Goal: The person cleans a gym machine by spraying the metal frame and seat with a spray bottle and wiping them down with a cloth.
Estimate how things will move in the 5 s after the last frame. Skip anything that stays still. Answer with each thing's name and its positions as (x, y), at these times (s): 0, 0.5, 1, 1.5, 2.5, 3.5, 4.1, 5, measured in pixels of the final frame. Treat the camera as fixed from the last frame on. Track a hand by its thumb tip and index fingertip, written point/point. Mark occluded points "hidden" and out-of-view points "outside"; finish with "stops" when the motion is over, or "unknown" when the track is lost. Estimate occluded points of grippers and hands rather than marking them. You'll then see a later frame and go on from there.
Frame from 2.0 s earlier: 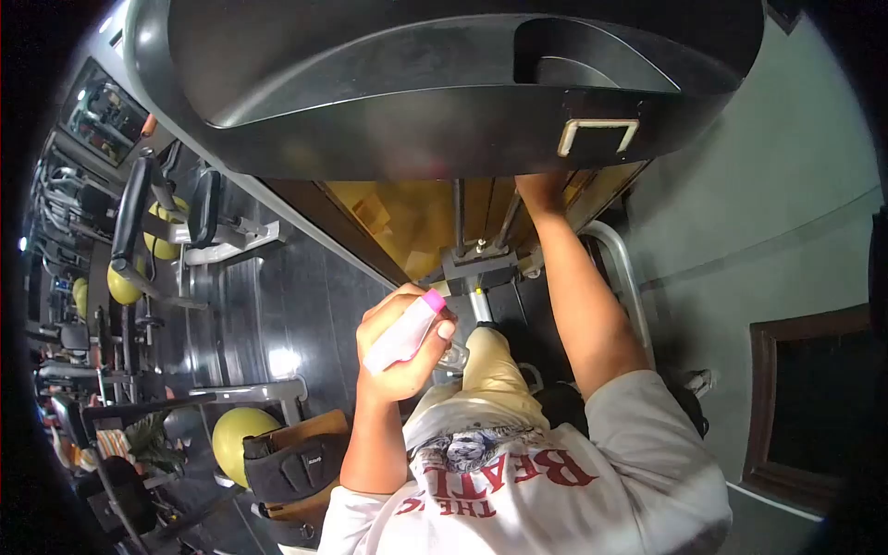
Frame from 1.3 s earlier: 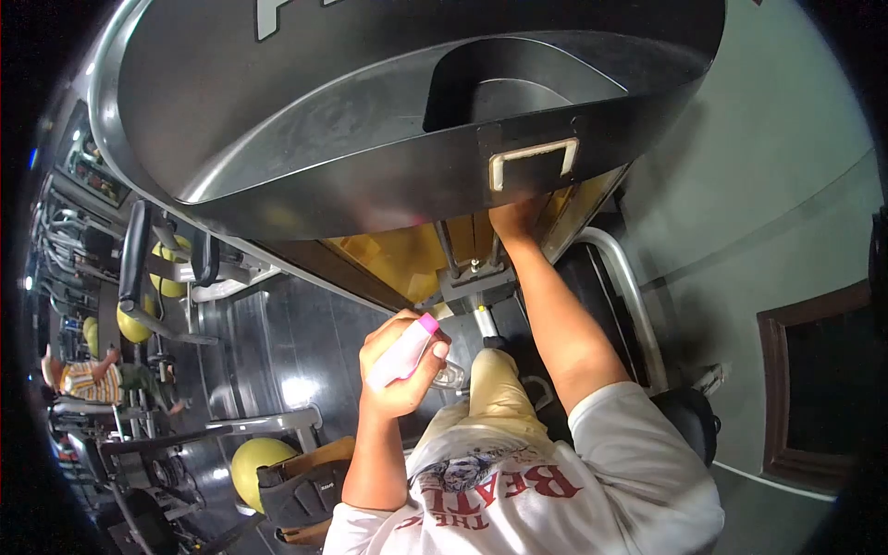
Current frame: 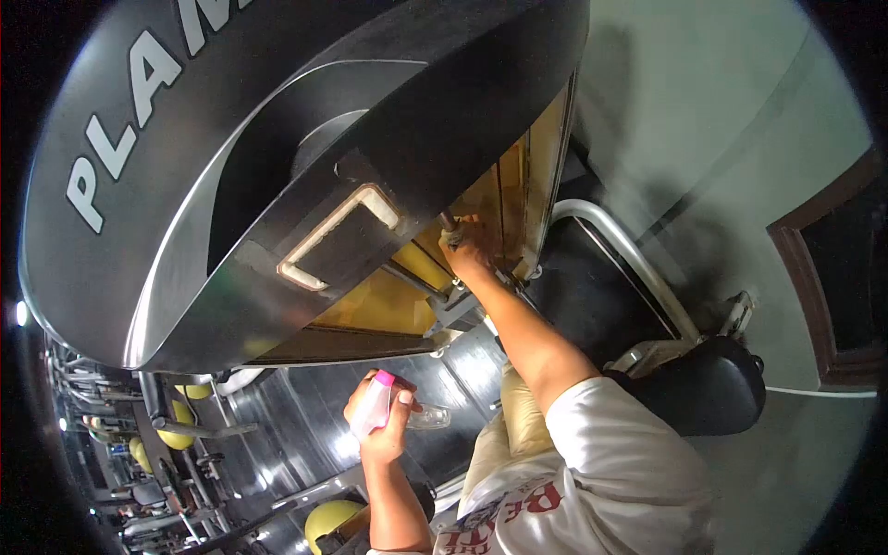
clear spray bottle with pink nozzle: (390, 409) (396, 411) (407, 414) (394, 439) (374, 461) (378, 452) (509, 280) (593, 169)
gray cleaning cloth: (458, 233) (461, 241) (466, 251) (485, 290) hidden (495, 318) (584, 240) (630, 63)
left hand: (407, 392)/(405, 394) (411, 396)/(410, 396) (419, 399)/(418, 397) (409, 426)/(407, 426) (395, 447)/(388, 442) (411, 435)/(399, 435) (554, 263)/(537, 257) (619, 159)/(604, 159)
right hand: (442, 238)/(459, 218) (446, 245)/(466, 225) (453, 254)/(472, 237) (475, 282)/(492, 266) (423, 199)/(416, 177) (482, 300)/(494, 301) (589, 198)/(568, 199) (633, 51)/(626, 45)

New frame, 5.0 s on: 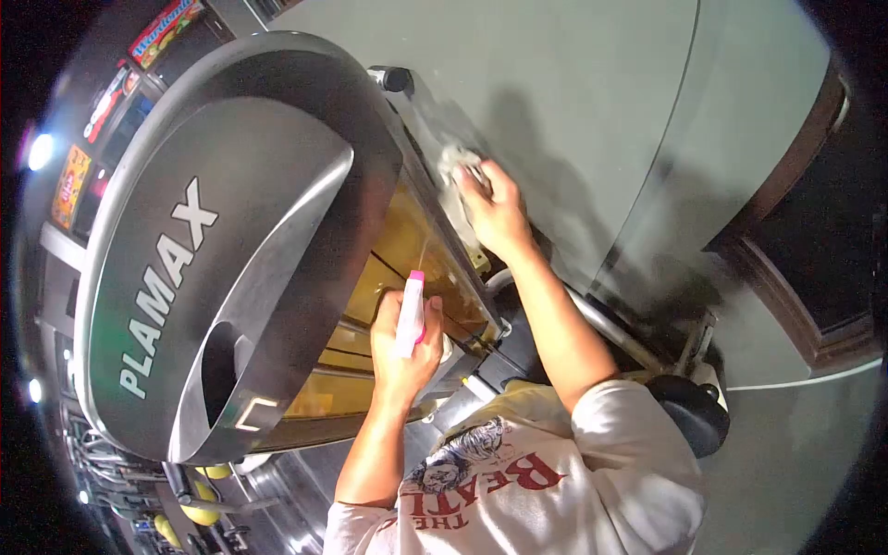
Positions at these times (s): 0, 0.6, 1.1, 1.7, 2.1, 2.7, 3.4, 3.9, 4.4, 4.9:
clear spray bottle with pink nozzle: (413, 322) (404, 321) (406, 318) (379, 344) (367, 363) (355, 376) (365, 439) (364, 445) (371, 453) (392, 441)
gray cleaning cloth: (459, 187) (444, 208) (465, 253) (459, 242) (471, 275) (461, 295) (549, 493) (538, 510) (532, 500) (551, 495)
left hand: (438, 304)/(424, 309) (428, 308)/(413, 305) (422, 305)/(415, 304) (400, 332)/(393, 333) (387, 353)/(384, 351) (375, 372)/(372, 368) (380, 443)/(379, 434) (380, 447)/(378, 440) (385, 456)/(385, 448) (406, 440)/(406, 433)
right hand: (457, 176)/(456, 166) (442, 213)/(446, 208) (459, 258)/(462, 252) (453, 248)/(458, 244) (464, 272)/(468, 271) (460, 272)/(462, 271) (583, 495)/(586, 477) (574, 515)/(578, 499) (562, 500)/(566, 488) (580, 493)/(582, 480)

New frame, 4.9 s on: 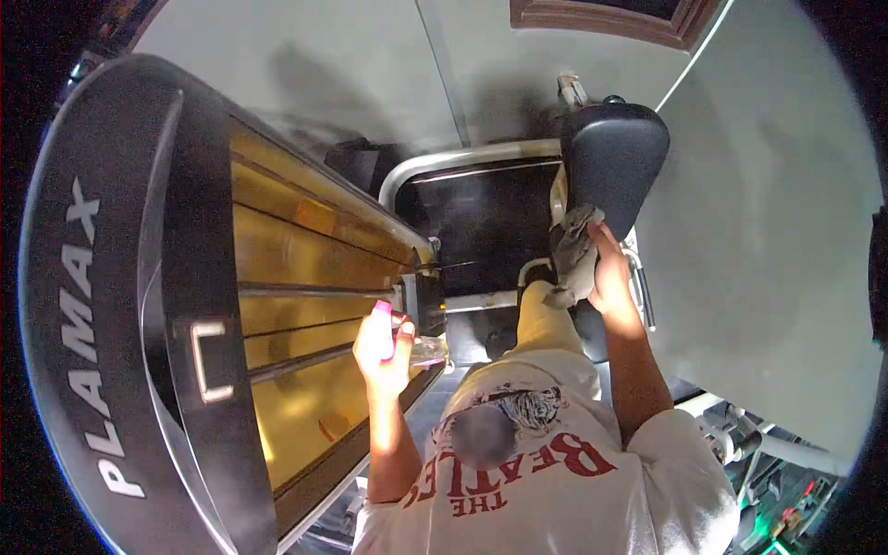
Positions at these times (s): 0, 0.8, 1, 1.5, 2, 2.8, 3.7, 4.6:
clear spray bottle with pink nozzle: (395, 339) (451, 192) (462, 173) (464, 167) (449, 154) (438, 159) stops
gray cleaning cloth: (574, 253) (540, 169) (529, 186) (523, 184) (545, 139) (483, 144) (505, 140) (542, 132)
left hand: (406, 325)/(398, 318) (465, 177)/(456, 179) (476, 162)/(469, 166) (479, 154)/(475, 158) (463, 142)/(459, 146) (449, 143)/(446, 145) stops
right hand: (592, 224)/(580, 215) (537, 149)/(532, 155) (527, 168)/(526, 173) (523, 172)/(527, 172) (541, 133)/(548, 136) (483, 147)/(487, 142) (504, 140)/(508, 136) (535, 132)/(546, 132)

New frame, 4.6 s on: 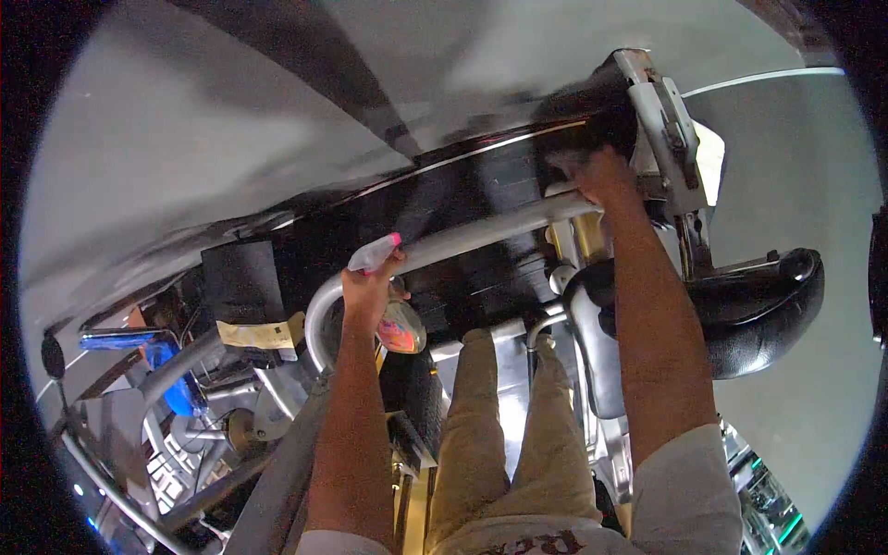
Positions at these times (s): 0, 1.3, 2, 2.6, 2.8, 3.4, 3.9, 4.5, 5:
gray cleaning cloth: (573, 164) (532, 194) (560, 181) (571, 176) (440, 219) (458, 213) (472, 207) (437, 228) (464, 226)
right hand: (563, 169)/(578, 161) (524, 200)/(533, 192) (551, 193)/(561, 187) (574, 195)/(578, 187) (448, 231)/(456, 211) (460, 213)/(475, 200) (463, 215)/(483, 199) (452, 249)/(455, 220) (480, 258)/(481, 228)

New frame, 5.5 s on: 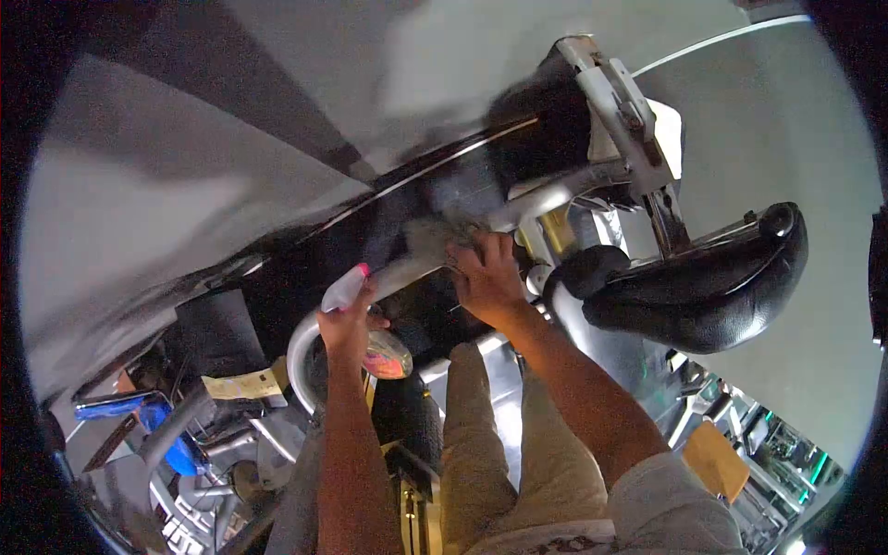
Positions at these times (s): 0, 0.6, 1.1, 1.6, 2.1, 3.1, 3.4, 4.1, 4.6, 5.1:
gray cleaning cloth: (441, 237) (465, 230) (465, 229) (535, 194) (542, 248) (505, 245) (532, 217) (513, 244) (430, 293) (441, 240)
right hand: (470, 254)/(470, 234) (497, 243)/(502, 220) (495, 239)/(502, 224) (540, 216)/(554, 194) (547, 242)/(554, 229) (536, 223)/(526, 217) (551, 204)/(544, 195) (538, 215)/(517, 210) (448, 266)/(448, 253) (438, 250)/(448, 230)

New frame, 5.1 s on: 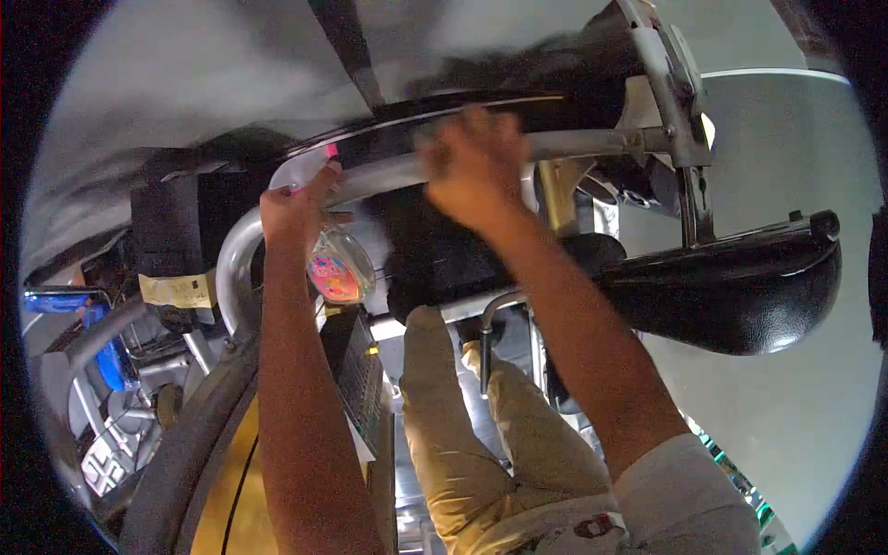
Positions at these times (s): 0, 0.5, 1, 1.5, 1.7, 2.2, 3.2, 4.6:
gray cleaning cloth: (436, 144) (536, 109) (543, 116) (520, 111) (520, 110) (522, 112) (483, 126) (357, 153)
right hand: (430, 155)/(448, 137) (510, 111)/(527, 112) (529, 109)/(541, 107) (522, 110)/(536, 102) (526, 112)/(538, 109) (529, 113)/(539, 110) (480, 122)/(504, 122) (374, 151)/(393, 137)

